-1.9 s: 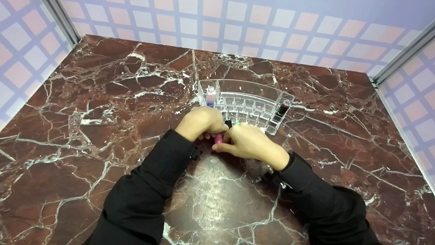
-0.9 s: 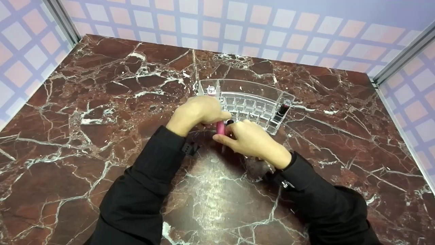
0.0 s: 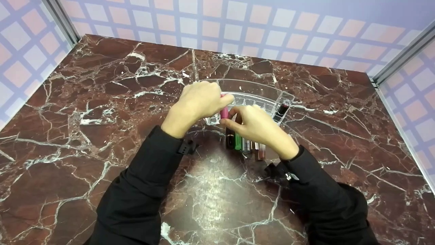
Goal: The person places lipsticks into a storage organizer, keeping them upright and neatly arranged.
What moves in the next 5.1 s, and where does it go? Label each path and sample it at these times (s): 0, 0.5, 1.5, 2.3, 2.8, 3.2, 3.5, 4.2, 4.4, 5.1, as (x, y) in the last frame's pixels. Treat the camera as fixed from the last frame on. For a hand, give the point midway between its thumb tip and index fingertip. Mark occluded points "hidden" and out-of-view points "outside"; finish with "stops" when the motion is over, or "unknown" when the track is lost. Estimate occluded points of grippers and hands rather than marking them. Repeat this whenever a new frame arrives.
bright pink lipstick: (224, 109) (225, 100) (225, 90) (224, 90) (224, 91) (223, 92) (224, 94) stops
left hand: (221, 102) (220, 94) (220, 87) stops
right hand: (222, 120) (220, 111) (221, 98) (219, 97) (221, 95) (221, 95) (221, 97) stops

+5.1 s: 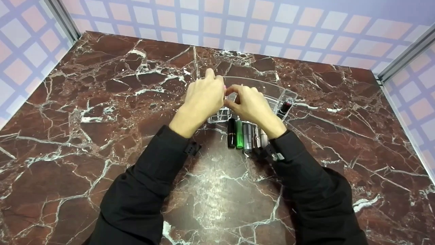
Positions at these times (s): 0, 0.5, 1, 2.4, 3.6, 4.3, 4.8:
left hand: (220, 86) (220, 85) (221, 84) (231, 83) (259, 108) (263, 139) (263, 149)
right hand: (222, 96) (222, 96) (224, 93) (247, 96) (262, 125) (266, 129) (265, 130)

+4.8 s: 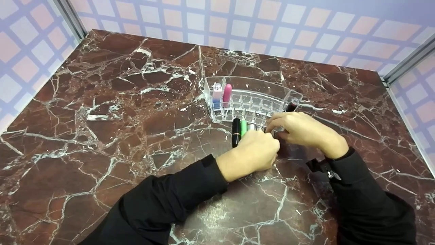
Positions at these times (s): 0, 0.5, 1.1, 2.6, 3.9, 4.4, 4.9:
left hand: (267, 149) (267, 151) (266, 153) (267, 156) (256, 144) stops
right hand: (269, 131) (268, 133) (272, 136) (274, 133) (271, 127) (269, 122) (268, 120)

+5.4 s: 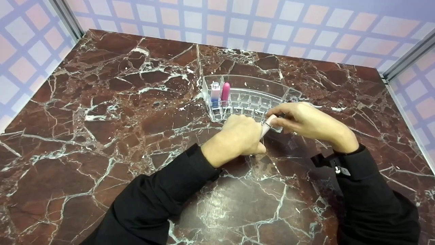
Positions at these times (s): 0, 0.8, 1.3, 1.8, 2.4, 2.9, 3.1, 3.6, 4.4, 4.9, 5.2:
lip gloss tube with pale beige cap: (266, 126) (266, 122) (267, 119) (267, 118) (269, 113) (271, 111) (271, 109) (277, 104) stops
left hand: (257, 140) (254, 136) (251, 129) (250, 127) (253, 122) (256, 118) (257, 117) (264, 112) stops
right hand: (267, 118) (269, 115) (270, 113) (270, 112) (275, 106) (276, 103) (276, 102) (281, 96) stops

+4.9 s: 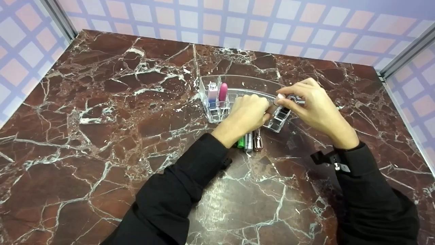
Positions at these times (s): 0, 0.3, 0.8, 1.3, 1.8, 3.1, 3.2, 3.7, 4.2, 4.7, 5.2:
left hand: (264, 112) (264, 111) (271, 106) (268, 103) (268, 104) (270, 103) (270, 103) (269, 103) (263, 93) (235, 98) (231, 112)
right hand: (276, 97) (277, 95) (281, 87) (280, 88) (280, 89) (278, 90) (279, 90) (278, 89) (290, 73) (281, 81) (242, 127)

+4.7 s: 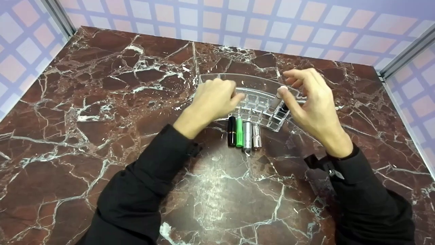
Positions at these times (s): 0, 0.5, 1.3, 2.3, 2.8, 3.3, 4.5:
black lipstick with gold band: (232, 131) (232, 131) (229, 136) (227, 140) (228, 138) (231, 126) (249, 103)
left hand: (234, 97) (230, 111) (220, 124) (220, 125) (224, 122) (228, 112) (241, 90)
right hand: (280, 80) (241, 126) (230, 141) (234, 144) (233, 143) (233, 136) (253, 118)

